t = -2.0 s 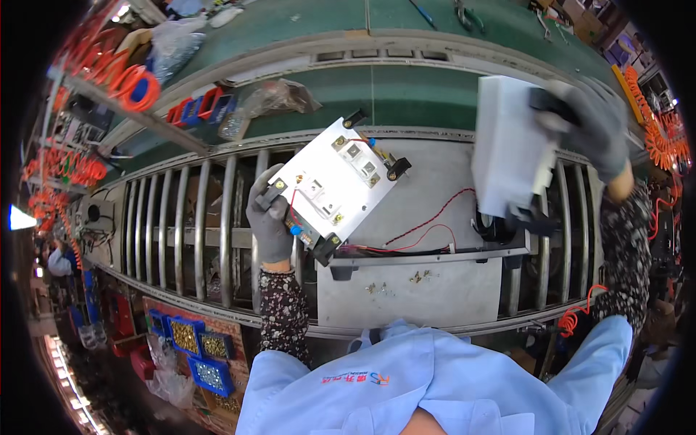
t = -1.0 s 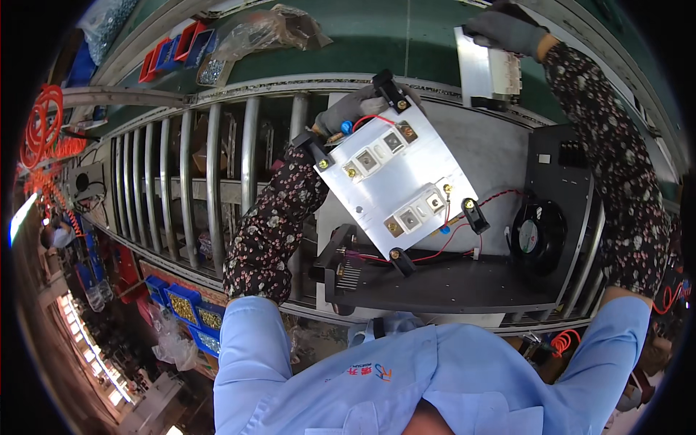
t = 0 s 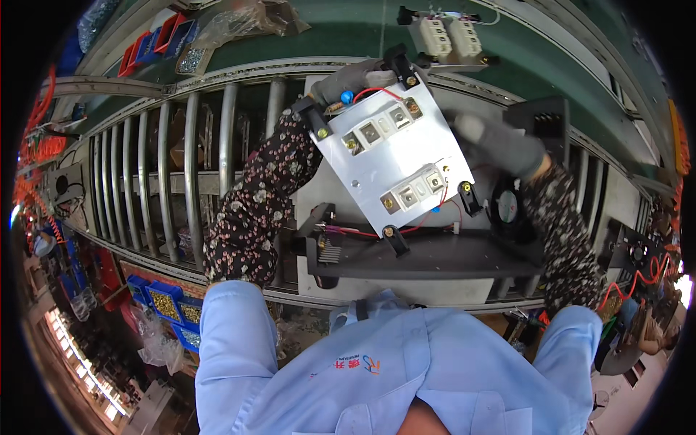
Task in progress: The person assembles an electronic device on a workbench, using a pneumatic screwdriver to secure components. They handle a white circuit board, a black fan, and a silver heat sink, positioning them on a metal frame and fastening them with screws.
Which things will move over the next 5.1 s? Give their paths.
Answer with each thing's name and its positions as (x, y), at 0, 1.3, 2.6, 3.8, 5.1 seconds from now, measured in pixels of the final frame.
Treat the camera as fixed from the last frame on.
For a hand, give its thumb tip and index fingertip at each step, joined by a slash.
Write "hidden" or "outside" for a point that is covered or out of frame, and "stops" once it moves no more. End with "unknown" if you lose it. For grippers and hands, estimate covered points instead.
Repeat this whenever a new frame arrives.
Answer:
silver heat sink with blue capacitors and red wires: (391, 156) (480, 165) (472, 213) (466, 150) (342, 24)
dark metal chassis with black fan: (435, 254) (435, 254) (446, 291) (430, 252) (430, 252)
left hand: (386, 72)/(406, 75) (439, 93)/(447, 88) (465, 156)/(453, 164) (425, 90)/(436, 106) (315, 24)/(303, 30)
right hand: (459, 118)/(432, 117) (534, 226)/(499, 230) (557, 235)/(564, 224) (498, 198)/(517, 146) (429, 94)/(439, 86)

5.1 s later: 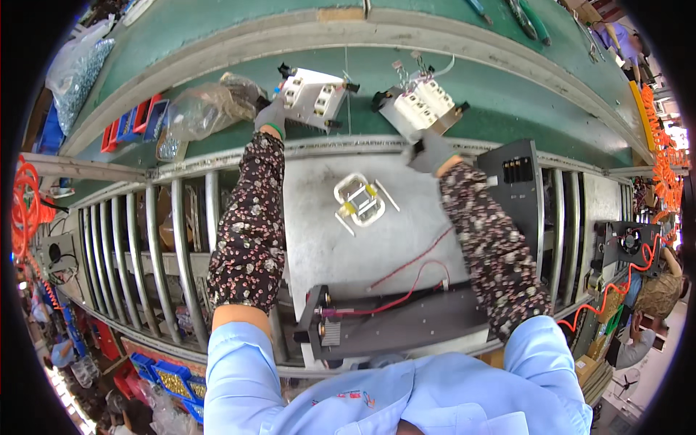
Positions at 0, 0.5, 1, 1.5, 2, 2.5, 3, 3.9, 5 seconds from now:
silver heat sink with green-white twisted wires: (422, 109) (453, 213) (450, 233) (450, 233) (450, 233) (450, 233) (450, 233) (406, 201) (402, 223)
dark metal chassis with black fan: (419, 318) (419, 318) (414, 312) (439, 316) stops
pneumatic screwdriver with orange hose: hidden hidden hidden (520, 327) (506, 369) (434, 405) (420, 403) (450, 361) (454, 378)
small brass screw: hidden hidden hidden hidden (417, 321) (420, 348) (412, 355) (458, 290) (458, 311)
left hand: (288, 99)/(277, 105) (211, 309)/(218, 294) (379, 326)/(376, 314) (382, 289)/(379, 284) (413, 324)/(420, 325) (422, 340)/(432, 341) (418, 351)/(414, 349) (409, 166)/(403, 178) (390, 181)/(388, 176)
right hand: (404, 157)/(411, 147) (477, 244)/(478, 247) (496, 256)/(492, 246) (514, 332)/(524, 324) (510, 383)/(506, 376) (429, 432)/(433, 407) (405, 427)/(424, 407) (435, 384)/(445, 363) (435, 397)/(448, 380)

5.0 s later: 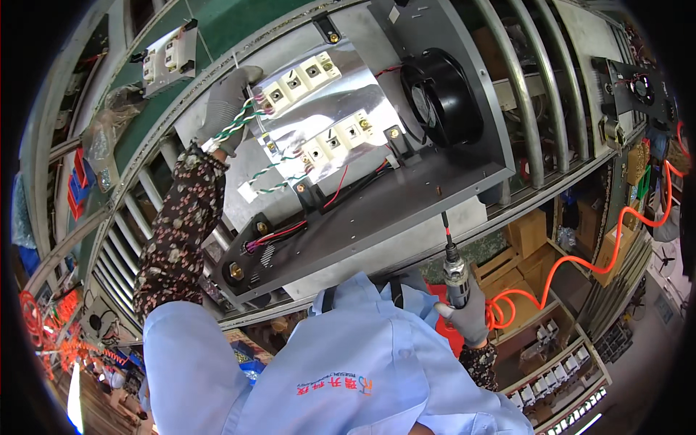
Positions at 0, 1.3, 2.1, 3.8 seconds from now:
silver heat sink with green-white twisted wires: (324, 114) (357, 126) (363, 136) (360, 110)
pneumatic screwdriver with orange hose: (457, 277) (456, 251) (468, 277) (449, 242)
small brass screw: (439, 191) (444, 166) hidden hidden
left hand: (262, 84)/(263, 79) (315, 93)/(320, 99) (291, 116)/(294, 105) (289, 92)/(293, 88)
right hand: (437, 307)/(450, 280) (432, 269)/(455, 252) (445, 299)/(463, 278) (428, 265)/(446, 248)

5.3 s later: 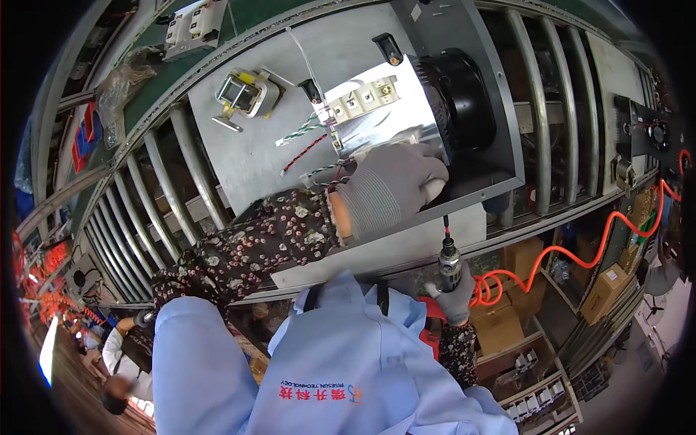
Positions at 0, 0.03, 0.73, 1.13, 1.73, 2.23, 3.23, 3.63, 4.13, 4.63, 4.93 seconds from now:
pneumatic screwdriver with orange hose: (449, 265) (449, 266) (446, 264) (448, 265) (454, 274) (444, 287) (443, 255) (446, 277) (433, 294) (432, 301) (417, 311)
small brass screw: hidden hidden hidden hidden hidden hidden hidden (367, 207) (381, 206) (372, 256) (365, 232)
left hand: (436, 183)/(439, 176) (436, 185)/(438, 178) (415, 225)/(426, 179) (420, 221)/(426, 183) (420, 223)/(424, 202) (410, 211)/(423, 187) (408, 172)/(406, 154) (370, 214)/(364, 201) (369, 207)/(372, 202) (371, 257)/(374, 248) (359, 214)/(361, 188)
right hand: (425, 283)/(447, 266) (425, 283)/(447, 267) (424, 283)/(444, 267) (425, 284)/(446, 265) (431, 295)/(452, 276) (422, 318)/(444, 289) (423, 291)/(445, 269) (429, 309)/(449, 287) (419, 325)/(440, 298) (424, 331)/(448, 304) (404, 348)/(422, 311)

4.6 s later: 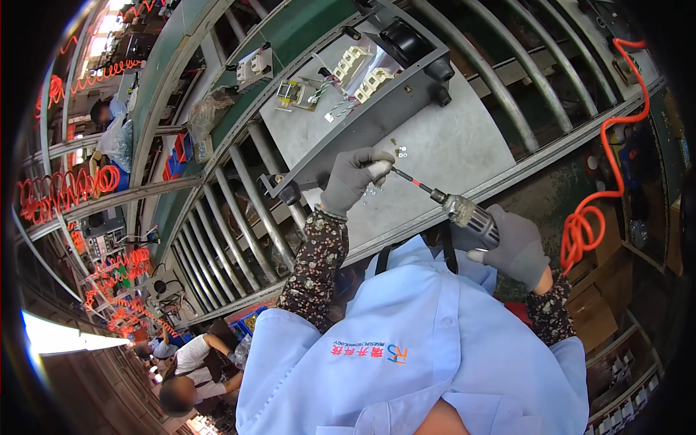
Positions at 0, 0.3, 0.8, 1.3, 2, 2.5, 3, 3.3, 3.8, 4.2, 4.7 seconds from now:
silver heat sink with green-white twisted wires: (364, 73) (364, 73) (352, 63) (334, 50) (323, 51) (324, 53) (330, 63) (355, 79) (367, 83) (370, 83) (363, 80)
pneumatic screwdriver with orange hose: (470, 217) (449, 220) (420, 237) (405, 221) (396, 207) (398, 200) (436, 161) (440, 192) (441, 197) (425, 214) (430, 208)
small brass screw: (390, 167) (371, 138) (374, 146) (367, 139) (360, 133) (357, 130) (371, 129) (364, 137) (367, 143) (372, 146) (376, 139)
left hand: (387, 164)/(392, 162) (353, 112)/(355, 104) (332, 73)/(325, 70) (310, 61)/(305, 64) (299, 62)/(297, 64) (294, 62)/(294, 63) (300, 64)/(302, 65) (307, 72)/(309, 70) (329, 81)/(329, 74) (334, 75)/(335, 77) (275, 77)/(276, 77)
right hand: (471, 256)/(490, 221) (443, 264)/(460, 227) (405, 273)/(428, 247) (392, 257)/(416, 238) (387, 244)/(411, 225) (393, 239)/(418, 215) (459, 199)/(467, 171) (445, 227)/(462, 196) (440, 235)/(461, 206) (413, 248)/(435, 224) (416, 241)/(441, 219)

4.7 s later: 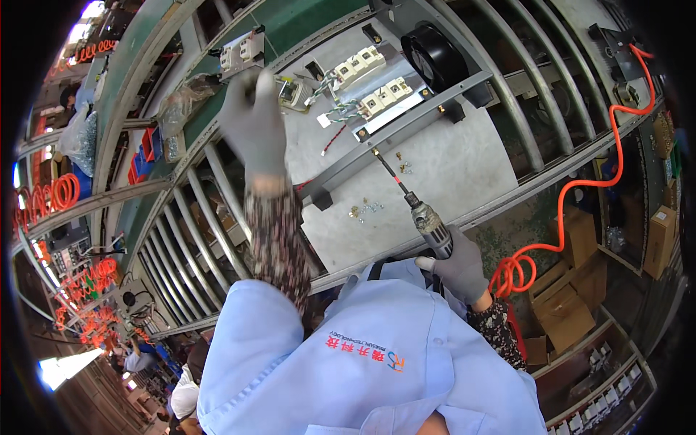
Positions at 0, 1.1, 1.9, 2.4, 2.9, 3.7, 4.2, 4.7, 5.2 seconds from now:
dark metal chassis with black fan: (389, 137) (389, 137) (389, 137) (389, 137) (389, 137) (391, 142) (400, 131) (370, 144) (370, 144)
pneumatic screwdriver with orange hose: (431, 227) (437, 231) (451, 251) (440, 254) (433, 248) (445, 236) (453, 218) (477, 236) (458, 230)
small brass screw: (375, 152) (408, 156) hidden hidden hidden hidden hidden hidden (390, 114)
left hand: (272, 76)/(273, 75) (390, 206)/(392, 199) (375, 167)/(377, 159) (372, 182)/(380, 157) (374, 172)/(380, 153) (379, 166)/(388, 152) (398, 156)/(395, 139) (344, 189)/(350, 179) (374, 175)/(366, 170)
right hand: (418, 262)/(440, 238) (423, 266)/(440, 238) (435, 289)/(452, 255) (423, 287)/(436, 254) (412, 284)/(428, 255) (428, 274)/(443, 241) (443, 256)/(453, 225) (466, 269)/(484, 250) (450, 263)/(466, 240)

